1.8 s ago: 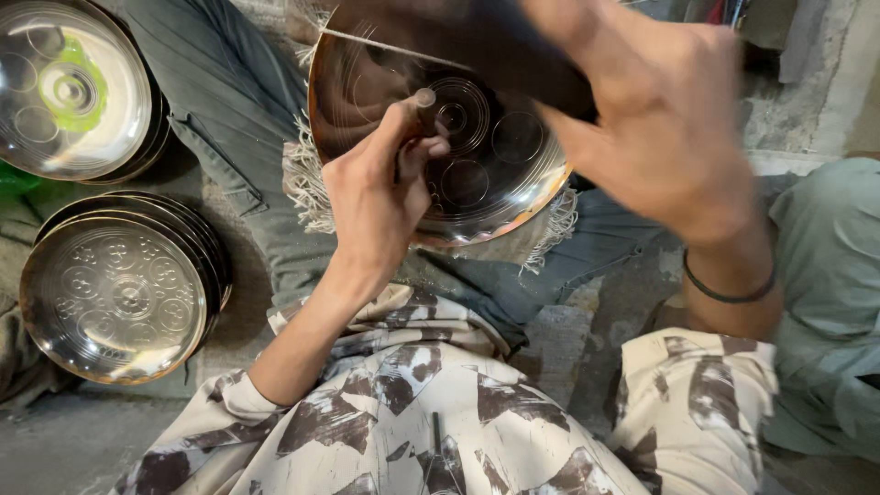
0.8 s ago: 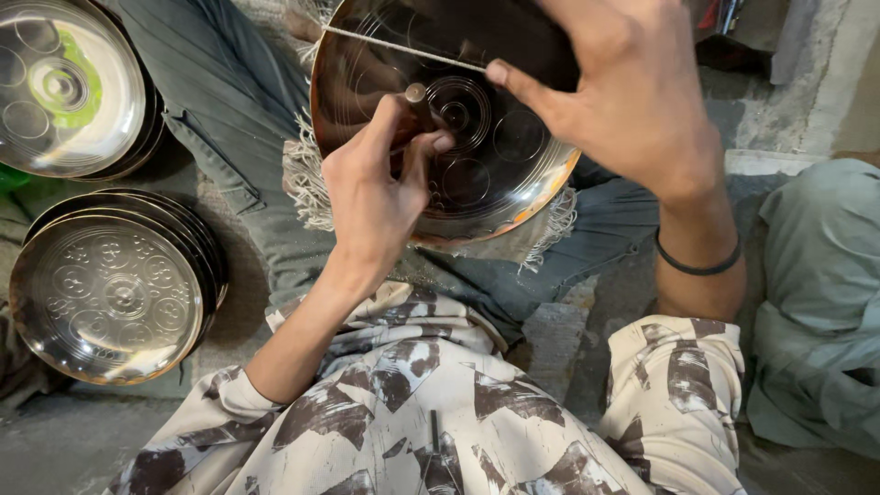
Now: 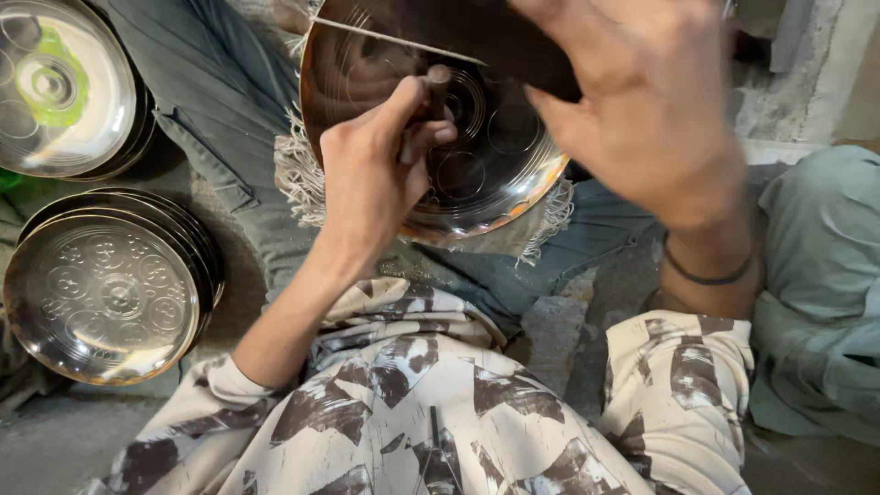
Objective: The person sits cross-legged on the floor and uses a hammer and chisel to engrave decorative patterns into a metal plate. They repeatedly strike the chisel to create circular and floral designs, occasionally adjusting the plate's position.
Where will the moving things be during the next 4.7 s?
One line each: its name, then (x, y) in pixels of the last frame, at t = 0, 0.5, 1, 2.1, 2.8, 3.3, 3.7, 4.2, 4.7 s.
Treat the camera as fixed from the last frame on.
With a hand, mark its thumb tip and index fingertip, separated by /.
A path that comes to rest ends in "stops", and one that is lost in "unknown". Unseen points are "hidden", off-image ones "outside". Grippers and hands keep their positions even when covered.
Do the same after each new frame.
small metal chisel: (436, 88) (477, 105) (484, 115) hidden (384, 84) (408, 98) (385, 176) (433, 198) (461, 206)
wooden bar mallet with red mark: (488, 39) (589, 74) (648, 64) (654, 122) (663, 69) (679, 59) (634, 69) (648, 48) (693, 29)
left hand: (422, 132)/(426, 102) (441, 137)/(459, 112) (432, 152)/(469, 114) (410, 11)/(403, 1) (404, 91)/(395, 80) (416, 104)/(410, 93) (411, 168)/(419, 149) (433, 185)/(446, 180) (460, 202)/(474, 190)
right hand: (564, 106)/(487, 28) (575, 113)/(592, 51) (570, 135)/(561, 46) (561, 192)/(611, 166) (561, 139)/(612, 110) (590, 124)/(664, 94) (569, 163)/(628, 118) (573, 111)/(640, 62) (584, 100)/(660, 66)

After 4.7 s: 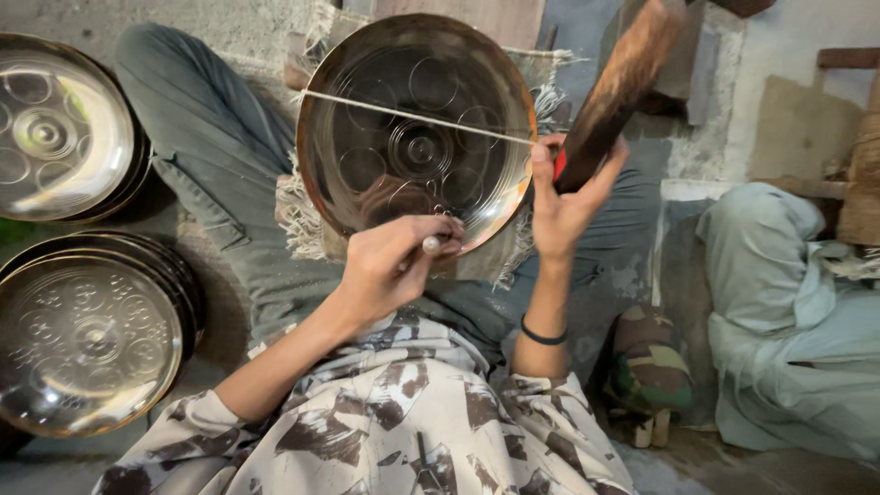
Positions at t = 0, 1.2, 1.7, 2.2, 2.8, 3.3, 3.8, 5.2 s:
small metal chisel: (437, 241) (471, 201) (475, 224) (465, 212) (410, 167) (391, 175) hidden (476, 173)
wooden bar mallet with red mark: (619, 94) (586, 187) (542, 218) (559, 210) (451, 122) (440, 141) (441, 160) (576, 234)
left hand: (435, 237)/(448, 226) (416, 214)/(457, 195) (452, 230)/(489, 211) (426, 218)/(469, 206) (400, 194)/(405, 164) (389, 196)/(389, 164) (404, 202)/(428, 165) (456, 195)/(465, 171)
right hand: (538, 150)/(597, 121) (527, 259)/(588, 204) (517, 259)/(577, 232) (515, 258)/(571, 217) (530, 182)/(510, 119) (517, 171)/(502, 115) (523, 194)/(488, 137) (521, 275)/(583, 249)

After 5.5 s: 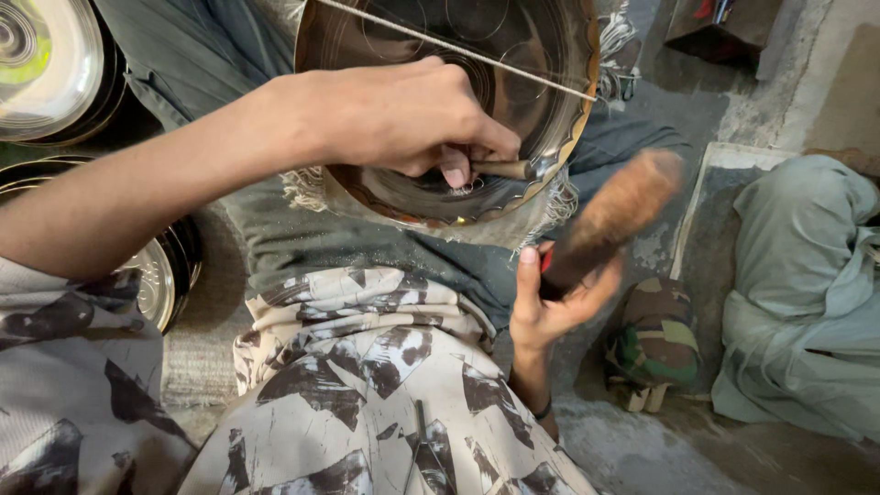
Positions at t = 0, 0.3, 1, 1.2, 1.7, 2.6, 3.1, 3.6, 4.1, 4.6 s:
small metal chisel: (500, 169) (501, 195) (492, 190) (492, 186) (487, 169) (446, 104) (396, 112) (386, 120) (435, 102) (468, 116)
wooden bar mallet with red mark: (609, 220) (607, 202) (543, 193) (541, 187) (623, 190) (638, 29) (401, 54) (365, 59) (558, 89) (608, 115)
left hand: (440, 170)/(477, 158) (469, 192)/(497, 179) (457, 183)/(511, 180) (459, 179)/(515, 175) (437, 167)/(508, 155) (392, 139)/(434, 98) (383, 148)/(401, 106) (404, 143)/(388, 124) (435, 139)/(439, 94) (439, 144)/(453, 111)
right hand: (530, 255)/(614, 240) (533, 244)/(621, 243) (509, 243)/(586, 209) (516, 242)/(583, 203) (522, 229)/(604, 190) (551, 111)/(602, 11) (504, 104)/outside (489, 103)/(362, 15) (544, 176)/(620, 106) (571, 168)/(682, 116)

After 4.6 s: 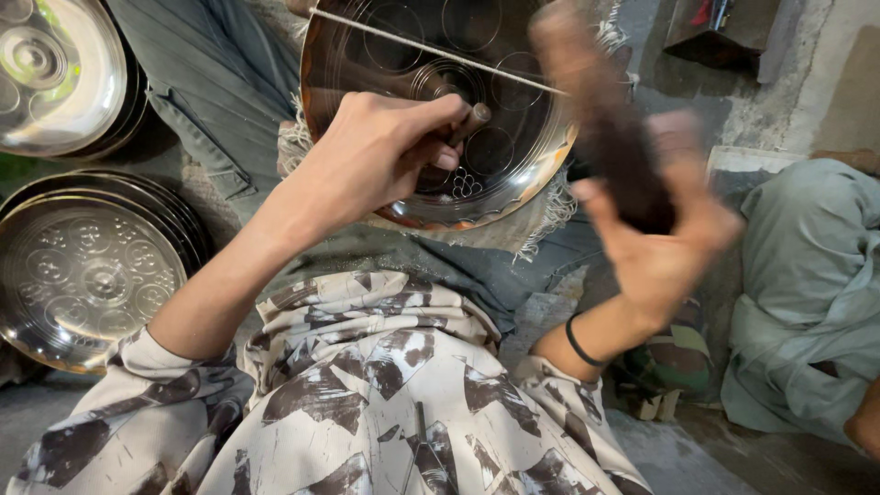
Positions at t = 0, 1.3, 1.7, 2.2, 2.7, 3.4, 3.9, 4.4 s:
small metal chisel: (469, 125) (481, 177) (475, 181) (425, 118) (402, 119) hidden hidden (467, 127)
wooden bar mallet with red mark: (605, 121) (597, 185) (554, 223) (765, 175) (416, 37) (406, 86) (407, 66) (498, 92)
left hand: (442, 153)/(454, 121) (422, 178)/(489, 169) (429, 192)/(472, 177) (423, 138)/(428, 105) (417, 137)/(405, 104) (409, 144)/(416, 110) (419, 149)/(429, 127) (446, 150)/(460, 129)
right hand: (571, 173)/(676, 120) (533, 232)/(608, 211) (514, 247)/(566, 222) (612, 188)/(668, 162) (539, 91)/(542, 10) (505, 77)/(412, 19) (533, 86)/(419, 27) (561, 148)/(547, 69)

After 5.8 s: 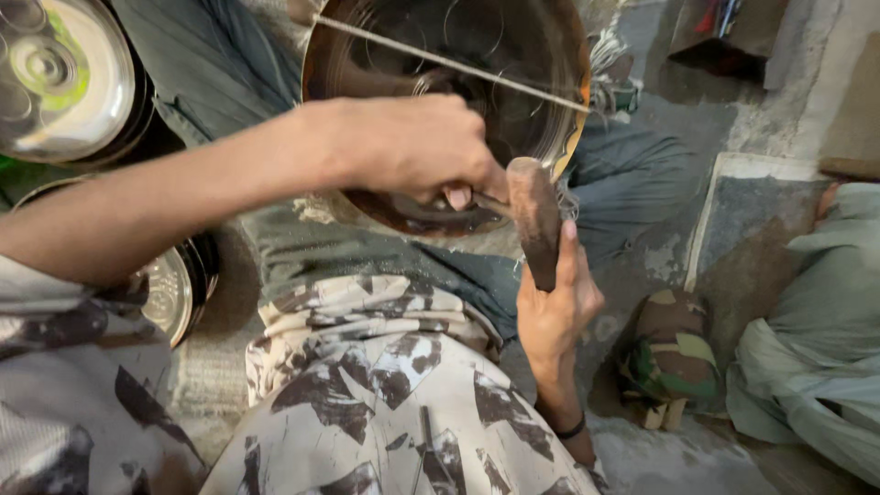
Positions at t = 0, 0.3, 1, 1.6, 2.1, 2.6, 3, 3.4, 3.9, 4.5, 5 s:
small metal chisel: (491, 203) (505, 191) (500, 206) (500, 159) (462, 115) (431, 119) (407, 122) (410, 124) (441, 136) (477, 149) (496, 184)
wooden bar mallet with red mark: (535, 223) (601, 223) (570, 234) (662, 146) (591, 62) (460, 97) (531, 47) (473, 47) (428, 104) (523, 133) (569, 200)
left hand: (463, 198)/(505, 196) (466, 194)/(505, 185) (461, 196)/(496, 194) (448, 171)/(505, 149) (435, 141)/(440, 118) (422, 141)/(418, 125) (406, 152)/(411, 111) (419, 151)/(410, 121) (423, 163)/(422, 143) (445, 173)/(470, 146) (463, 190)/(493, 176)
right hand: (540, 248)/(584, 220) (529, 252)/(609, 230) (529, 252)/(594, 236) (571, 199)/(681, 145) (548, 149)/(535, 62) (540, 151)/(500, 51) (536, 115)/(578, 27) (528, 104)/(551, 22) (522, 120)/(455, 41) (563, 170)/(591, 98) (557, 229)/(634, 186)

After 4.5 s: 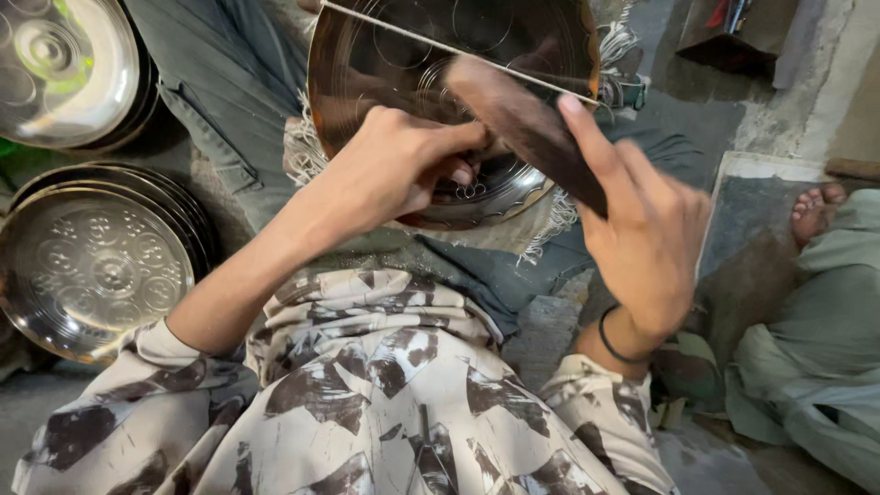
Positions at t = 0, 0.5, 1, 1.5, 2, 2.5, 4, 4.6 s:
small metal chisel: (484, 147) (501, 182) (500, 188) (454, 128) (440, 130) hidden (518, 192) (518, 185)
wooden bar mallet with red mark: (529, 132) (573, 200) (563, 230) (687, 167) (502, 116) (421, 107) (705, 234) (573, 186)
left hand: (451, 169)/(477, 144) (468, 187)/(498, 174) (459, 198)/(512, 190) (428, 150)/(453, 115) (414, 162)/(439, 129) (403, 173)/(429, 136) (485, 190)/(503, 174) (488, 183)/(508, 170)
right hand: (568, 171)/(598, 100) (560, 229)/(637, 188) (542, 242)/(593, 220) (585, 200)/(645, 170) (546, 152)/(555, 77) (526, 123)/(451, 51) (574, 237)/(670, 240) (544, 230)/(635, 209)

